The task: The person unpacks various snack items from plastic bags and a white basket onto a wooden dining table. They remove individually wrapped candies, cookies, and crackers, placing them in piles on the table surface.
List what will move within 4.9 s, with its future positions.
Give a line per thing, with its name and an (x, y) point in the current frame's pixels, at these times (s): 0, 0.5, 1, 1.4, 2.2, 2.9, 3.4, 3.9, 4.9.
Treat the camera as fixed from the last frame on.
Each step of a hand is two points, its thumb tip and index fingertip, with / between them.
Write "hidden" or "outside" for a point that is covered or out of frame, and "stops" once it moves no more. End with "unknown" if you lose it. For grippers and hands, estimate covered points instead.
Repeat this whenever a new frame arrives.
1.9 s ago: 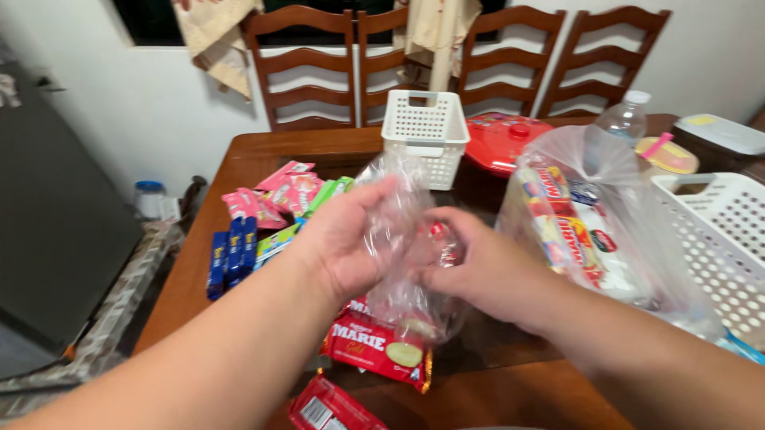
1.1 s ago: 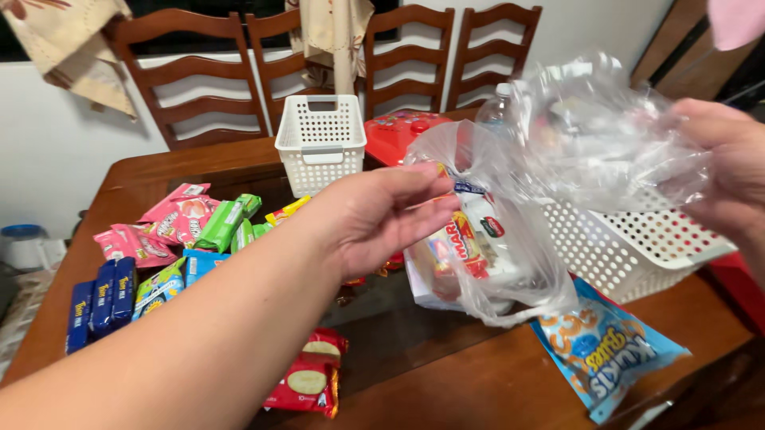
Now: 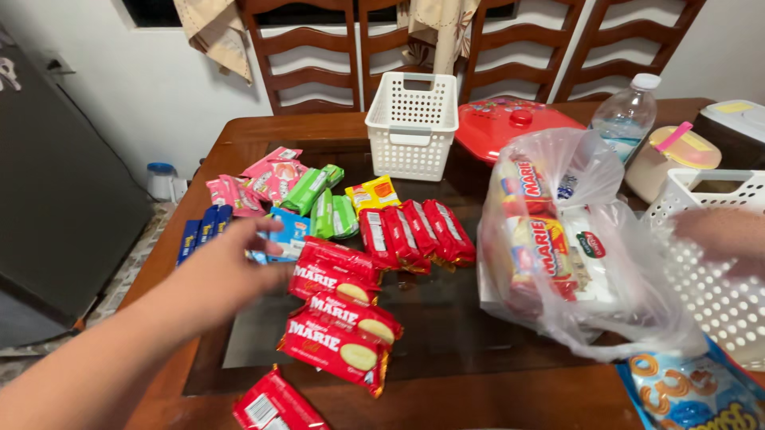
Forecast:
bunch of red Marie biscuit packets: (338, 317) (317, 330) (340, 337) (327, 320) (463, 212) (442, 220) (440, 226) (429, 208) (427, 209)
single red Marie biscuit packet: (277, 406) outside (290, 365) (273, 328) hidden hidden hidden hidden hidden
row of red biscuit packets: (415, 234) (415, 234) (415, 234) (415, 234) (415, 234) (380, 223) (369, 212) (368, 202) (363, 197)
white plastic grocery bag: (568, 245) (568, 245) (568, 245) (568, 245) (568, 245) (568, 245) (568, 245) (568, 245) (487, 214)
left hand: (295, 275)/(284, 234) outside/(294, 413) (273, 363)/(236, 352) (325, 342)/(337, 329) (462, 210)/(452, 223) (370, 225)/(352, 213) (391, 254)/(351, 214) (392, 257)/(363, 192) (382, 246)/(372, 211)
right hand: (667, 231)/(669, 219) (323, 336)/(330, 243) (336, 326)/(372, 281) (338, 322)/(353, 305) (460, 184)/(486, 167) (449, 217)/(448, 224) (452, 240)/(445, 249) (416, 225)/(437, 190) (542, 225)/(565, 223)

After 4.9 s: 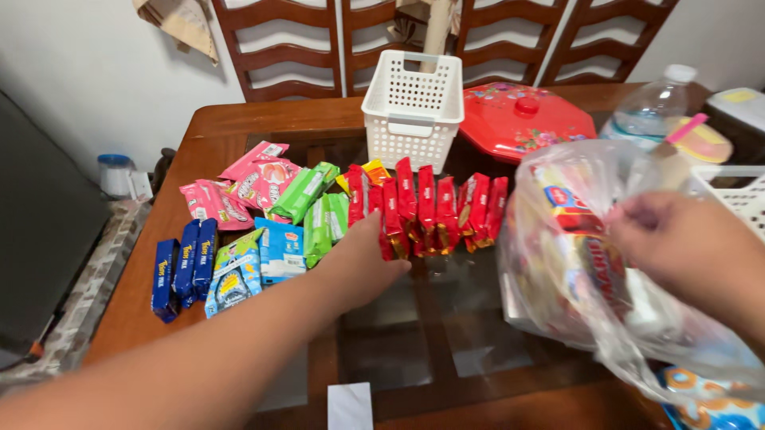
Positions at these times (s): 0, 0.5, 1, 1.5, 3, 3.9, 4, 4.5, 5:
white plastic grocery bag: (598, 257) outside stops
clear Marie biscuit multipack bag: (574, 239) (596, 236) (726, 235) (485, 207) (370, 365) (374, 363) (376, 367) (384, 391) (385, 376)
left hand: (409, 266)/(392, 224) (516, 306)/(477, 237) (679, 280)/(619, 223) (356, 215)/(383, 210) (386, 310)/(372, 293) (401, 285)/(380, 247) (403, 283)/(386, 247) (397, 252)/(388, 244) (398, 246)/(394, 244)
right hand: (594, 238)/(613, 233) (572, 275)/(654, 224) (673, 191)/(702, 123) (572, 24)/(531, 109) (430, 294)/(435, 267) (456, 245)/(457, 244) (458, 236)/(457, 241) (428, 273)/(442, 243) (407, 245)/(413, 270)

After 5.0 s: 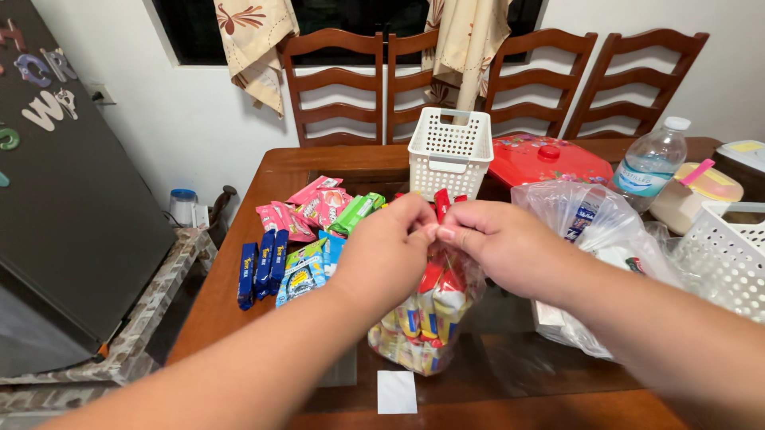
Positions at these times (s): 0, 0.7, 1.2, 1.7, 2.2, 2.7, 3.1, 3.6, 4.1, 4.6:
clear Marie biscuit multipack bag: (424, 305) (391, 296) (410, 308) (410, 319) (399, 290) (404, 304) (411, 305) (407, 301) (408, 315) (413, 309)
stack of yellow Marie biscuit packets: hidden hidden hidden hidden (392, 267) (404, 268) (408, 273) (409, 266) (429, 288) (500, 243)
handful of yellow Marie biscuit packets: hidden hidden hidden hidden hidden hidden hidden hidden (415, 339) (419, 311)
torn strip of clear plastic: hidden (484, 322) (449, 364) (449, 364) hidden hidden hidden hidden hidden hidden
left hand: (433, 231)/(430, 232) (358, 213)/(361, 220) (421, 226)/(415, 228) (417, 263)/(392, 263) (343, 241)/(330, 257) (373, 233)/(363, 245) (399, 234)/(391, 240) (383, 217)/(384, 233) (354, 232)/(372, 247) (414, 344)/(381, 262)
right hand: (439, 232)/(443, 253) (494, 310)/(509, 322) (450, 261)/(447, 261) (409, 246)/(434, 261) (493, 230)/(501, 256) (392, 318)/(398, 225) (408, 321)/(396, 241) (408, 314)/(404, 217) (429, 308)/(423, 237) (515, 213)/(488, 223)

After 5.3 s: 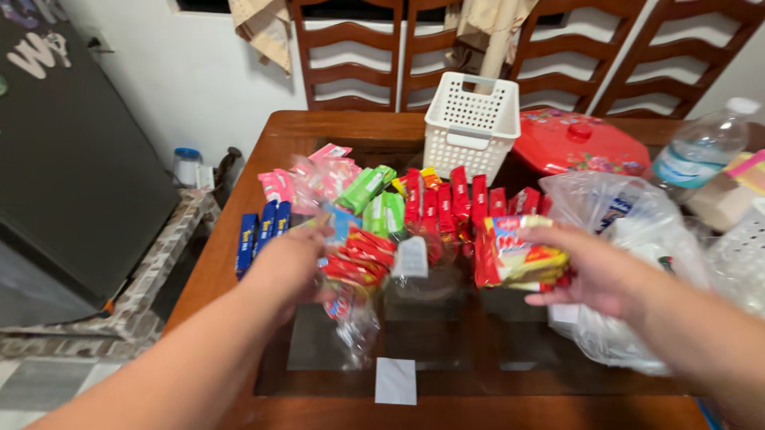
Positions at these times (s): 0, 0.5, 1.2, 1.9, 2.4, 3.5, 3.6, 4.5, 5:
clear Marie biscuit multipack bag: (356, 263) (358, 257) (371, 253) (399, 300) (413, 295) (424, 279) (423, 269) (369, 250) (317, 175)
stack of yellow Marie biscuit packets: (516, 253) (485, 285) (482, 267) (504, 259) stops
handful of yellow Marie biscuit packets: (359, 263) (361, 257) (373, 253) (405, 310) (421, 298) (435, 264) (441, 249) (419, 350) (438, 300)
left hand: (324, 244)/(334, 230) (323, 240)/(332, 224) (335, 237)/(346, 224) (388, 310)/(387, 291) (386, 283)/(403, 311) (390, 192)/(373, 222) (402, 198)/(401, 226) (319, 260)/(329, 267) (267, 198)/(289, 196)
right hand: (531, 234)/(529, 235) (471, 290)/(533, 248) (457, 310)/(464, 267) (396, 354)/(393, 291) (420, 335)/(425, 293) (470, 203)/(428, 227) (498, 206)/(453, 213) (434, 282)/(379, 305) (426, 256)/(406, 277)

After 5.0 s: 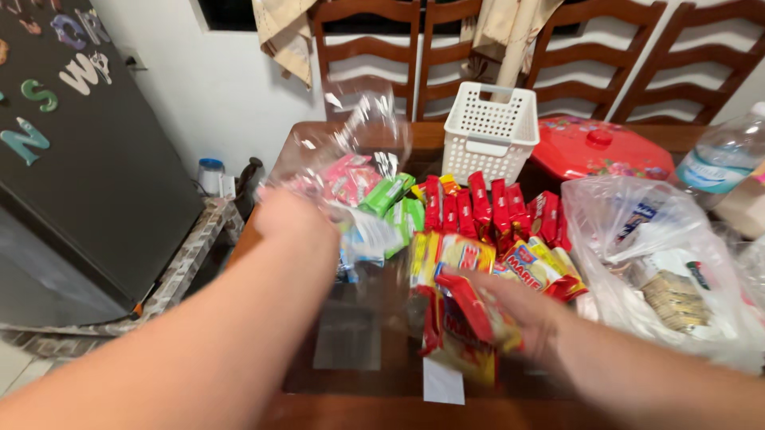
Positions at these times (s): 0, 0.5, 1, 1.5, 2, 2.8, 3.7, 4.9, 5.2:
white plastic grocery bag: (657, 269) (657, 269) (657, 269) (657, 269) (657, 269) (657, 269) (646, 291) (681, 287) (677, 289)
clear Marie biscuit multipack bag: (347, 191) (335, 240) (342, 245) (335, 246) (343, 243) (720, 193) (757, 284) outside outside
handful of yellow Marie biscuit packets: (469, 317) (437, 238) (445, 262) (428, 264) stops
white Rebisco crackers pack: (679, 293) (679, 293) (679, 293) (679, 293) (679, 293) (679, 293) (669, 306) (669, 298) (675, 295)
left hand: (300, 214)/(320, 211) (256, 239)/(281, 228) (261, 235)/(279, 231) (249, 241)/(271, 231) (251, 229)/(280, 218) (606, 243)/(609, 246) (679, 319)/(665, 309) outside/(729, 295) outside/(718, 294)
right hand: (455, 272)/(435, 292) (434, 270)/(449, 227) (437, 269)/(451, 263) (444, 349)/(413, 298) (402, 358)/(363, 323) outside outside/(764, 323) (749, 277)/(744, 322) (748, 301)/(755, 321)

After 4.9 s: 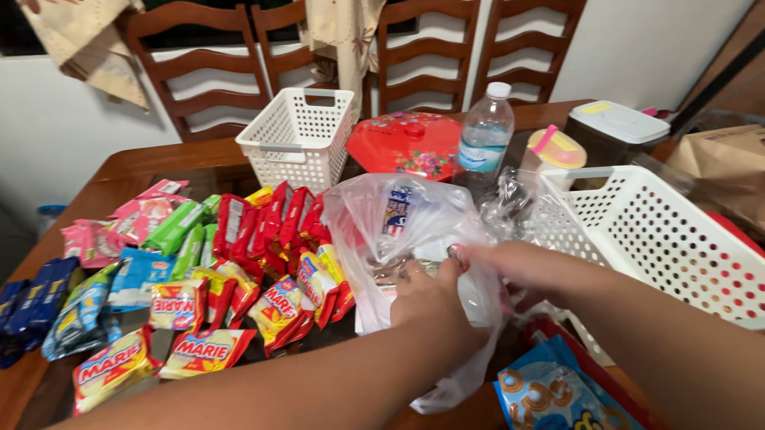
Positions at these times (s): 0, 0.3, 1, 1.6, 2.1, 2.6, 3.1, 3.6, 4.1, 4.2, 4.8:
white plastic grocery bag: (418, 269) (423, 270) (426, 269) (432, 261) (424, 249) stops
white Rebisco crackers pack: (430, 277) (435, 273) (448, 248) (226, 188) (65, 340) (13, 387) (99, 406) (153, 411) (161, 415) (163, 415) (202, 383)
left hand: (487, 334)/(448, 268) (492, 324)/(443, 268) (465, 231)/(457, 228) outside/(161, 160) outside outside outside (60, 409)/(67, 399) (93, 395)/(95, 397) (99, 386)/(100, 389) (52, 364)/(61, 364)
right hand: (471, 246)/(480, 285) (478, 267)/(489, 282) (493, 276)/(501, 269) (492, 241)/(516, 229) unknown

